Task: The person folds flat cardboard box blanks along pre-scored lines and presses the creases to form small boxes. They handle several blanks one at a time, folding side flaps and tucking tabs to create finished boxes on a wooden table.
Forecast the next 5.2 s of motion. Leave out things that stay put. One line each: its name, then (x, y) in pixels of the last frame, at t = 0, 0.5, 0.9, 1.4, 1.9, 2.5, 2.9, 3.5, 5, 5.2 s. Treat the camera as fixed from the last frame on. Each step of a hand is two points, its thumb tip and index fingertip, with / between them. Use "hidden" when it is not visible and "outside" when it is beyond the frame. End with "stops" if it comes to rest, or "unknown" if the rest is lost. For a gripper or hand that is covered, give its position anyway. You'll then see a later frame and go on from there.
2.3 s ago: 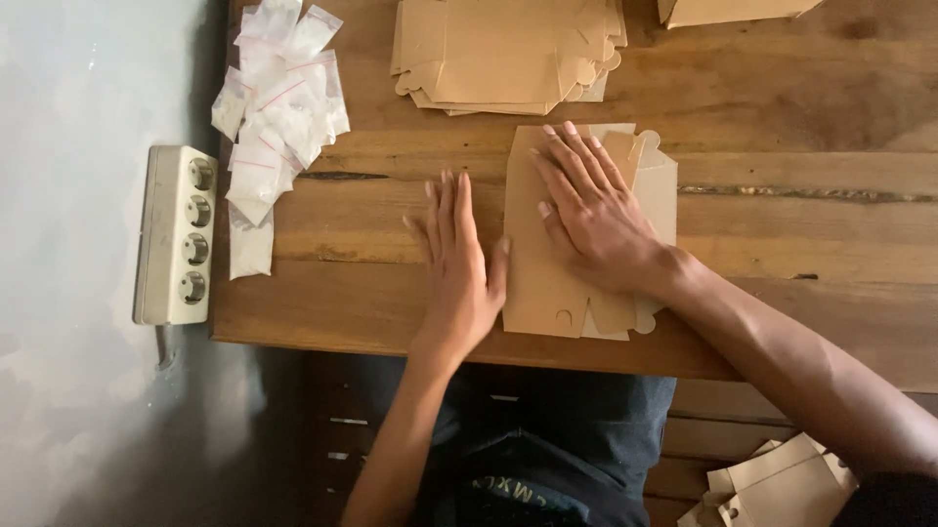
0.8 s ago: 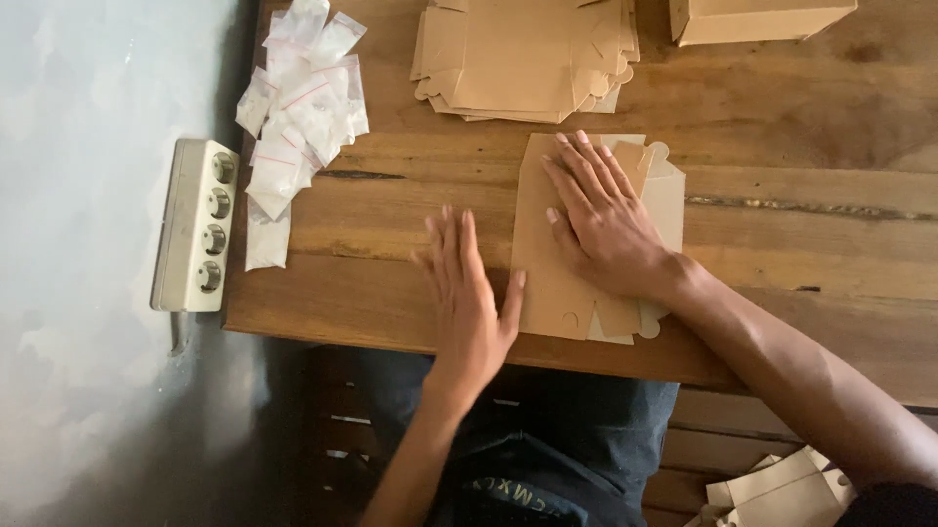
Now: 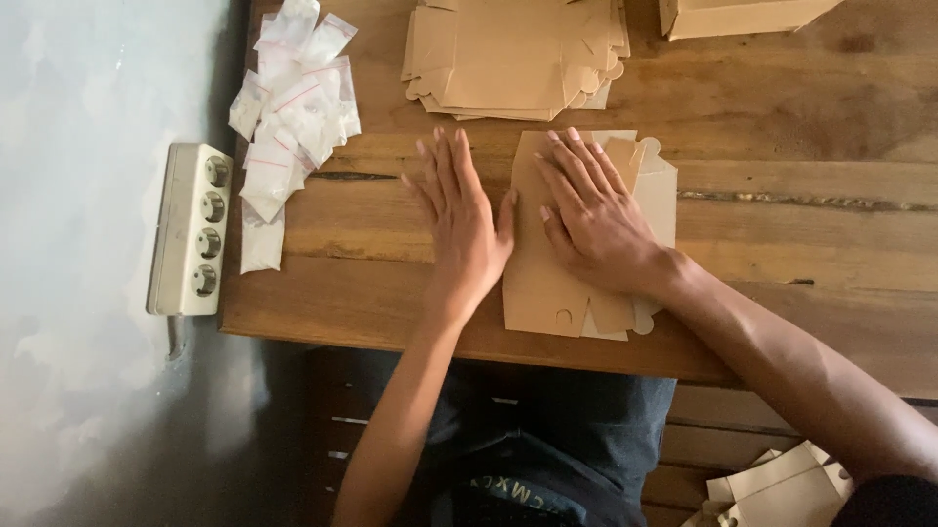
brown cardboard box blank: (588, 234) (586, 233) (587, 234) (589, 231) (595, 231) (569, 228) (542, 227) (540, 230) (496, 129) (496, 133)
left hand: (512, 193)/(458, 133) (510, 209)/(483, 144) (503, 269)/(484, 206) (508, 202)/(495, 142) (617, 221)/(584, 114) (508, 198)/(478, 108) (437, 183)/(390, 127) (418, 169)/(404, 163) (545, 288)/(576, 123) (555, 272)/(577, 145)
right hand: (542, 212)/(536, 159) (543, 213)/(535, 159) (545, 214)/(535, 158) (597, 160)/(579, 107) (708, 106)/(699, 65) (693, 100)/(680, 66) (679, 97)/(661, 74) (637, 161)/(638, 131) (635, 128)/(647, 86) (634, 119)/(635, 86)

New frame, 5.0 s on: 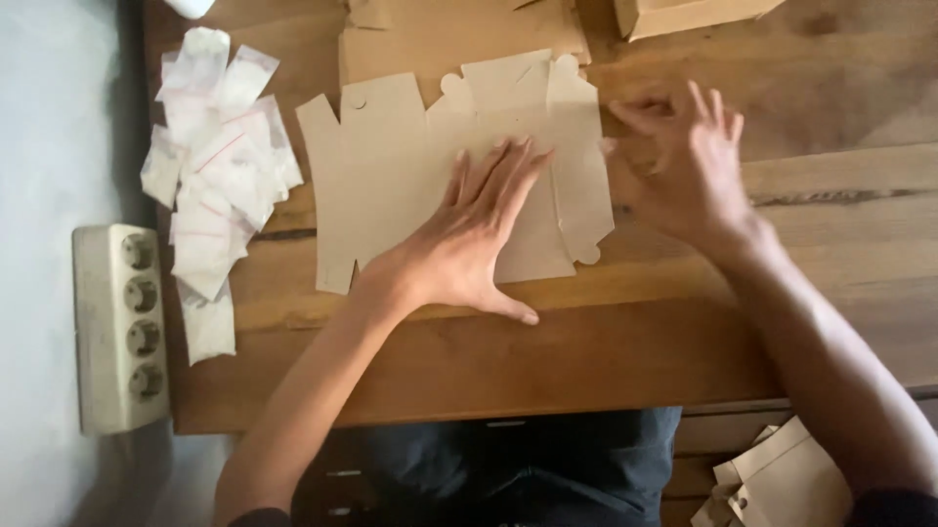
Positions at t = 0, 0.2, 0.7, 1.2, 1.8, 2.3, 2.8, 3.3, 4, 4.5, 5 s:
brown cardboard box blank: (457, 170) (457, 169) (444, 162) (420, 151) (448, 147) (437, 151) stops
left hand: (536, 332)/(547, 155) (545, 315)/(549, 176) (537, 276)/(530, 218) (514, 207)/(518, 213) (494, 169)/(510, 183) (504, 178)/(521, 182) (505, 178)/(524, 178) (507, 181)/(522, 183) (522, 195)/(526, 189) (526, 198)/(515, 200) (528, 208)/(525, 203)
right hand: (607, 147)/(613, 97) (606, 137)/(600, 99) (615, 186)/(563, 172) (557, 190)/(561, 183) (592, 169)/(589, 167) (552, 186)/(566, 181) (546, 184)/(565, 179) (550, 185)/(550, 165) (550, 191)/(554, 180) (542, 192)/(553, 188) (537, 201)/(549, 195)

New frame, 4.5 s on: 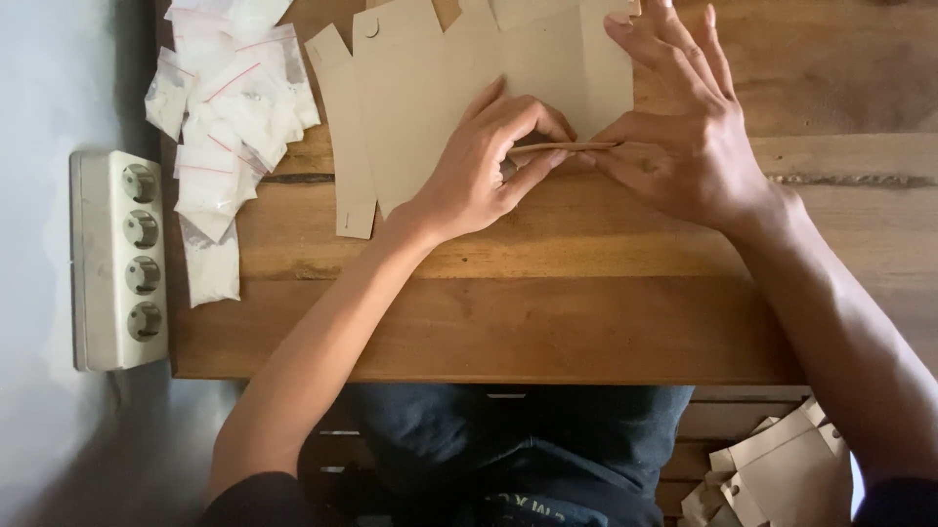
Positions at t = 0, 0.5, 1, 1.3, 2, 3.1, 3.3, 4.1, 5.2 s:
brown cardboard box blank: (472, 94) (479, 94) (491, 86) (492, 96) (497, 101) (492, 101) (494, 101) (495, 95) (499, 86)
left hand: (565, 149)/(552, 151) (567, 159)/(564, 154) (506, 177)/(496, 162) (535, 177)/(529, 166) (560, 178)/(531, 181) (567, 181)/(524, 187) (568, 185)/(535, 181) (563, 185)/(536, 174) (549, 171)/(522, 167)
right hand: (579, 148)/(592, 143) (575, 154)/(590, 148) (610, 130)/(614, 125) (591, 157)/(586, 149) (578, 156)/(577, 164) (569, 173)/(569, 167) (566, 171)/(569, 167) (568, 171)/(571, 165) (607, 154)/(607, 136)

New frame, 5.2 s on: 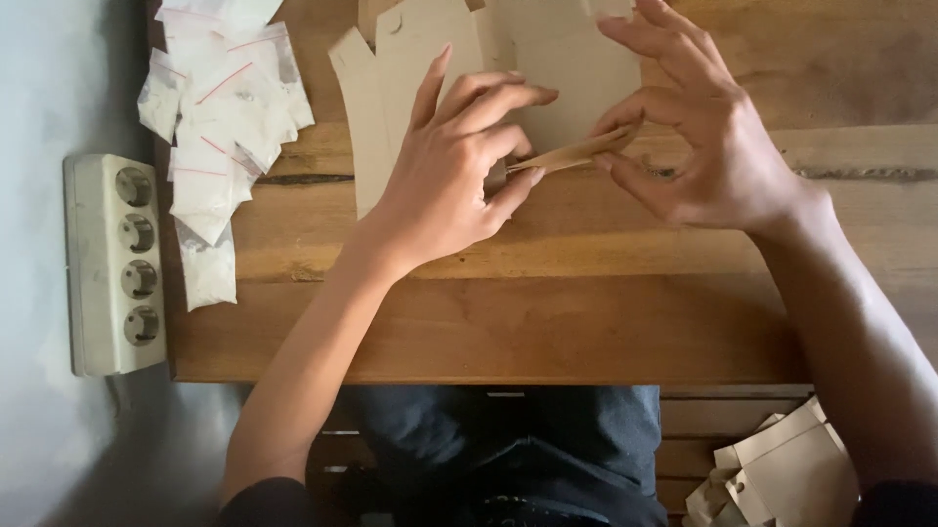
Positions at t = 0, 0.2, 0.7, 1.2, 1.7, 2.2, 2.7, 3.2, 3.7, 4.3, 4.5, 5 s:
brown cardboard box blank: (491, 85) (494, 86) (507, 83) (510, 119) (521, 42) (522, 40) (624, 136) (653, 94) (647, 87) stops
left hand: (543, 170)/(516, 167) (561, 179)/(558, 152) (558, 186)/(559, 182) (553, 218)/(563, 226) (521, 175)/(532, 178) (327, 37)/outside (504, 106)/(512, 34) (506, 189)/(527, 170) (520, 161)/(492, 174) (556, 177)/(538, 161) (558, 185)/(531, 181) (557, 178)/(498, 194)
right hand: (602, 152)/(602, 135) (591, 171)/(586, 154) (688, 60)/(669, 34) (706, 26)/outside (733, 27)/outside (596, 186)/(610, 184) (518, 254)/(510, 249) (538, 204)/(531, 201) (583, 148)/(583, 161) (573, 154)/(567, 163) (569, 156)/(562, 159) (562, 160)/(556, 165)

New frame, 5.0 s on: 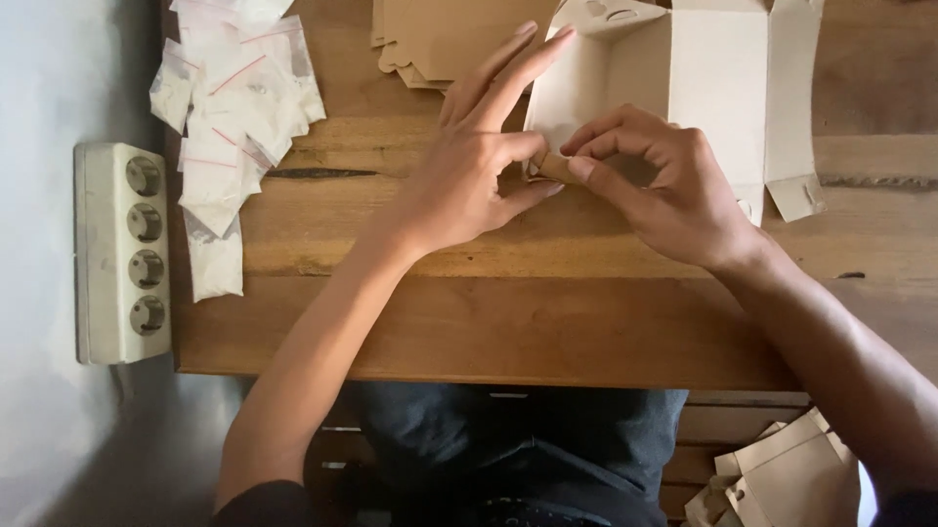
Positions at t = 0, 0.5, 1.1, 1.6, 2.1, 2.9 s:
left hand: (570, 179)/(511, 193) (567, 185)/(539, 186) (574, 187)/(553, 182) (574, 191)/(549, 186) (568, 188)/(541, 185) (567, 187)/(517, 189)
right hand: (576, 160)/(570, 166) (578, 167)/(578, 165) (574, 169)/(576, 171) (570, 176)/(566, 169) stops

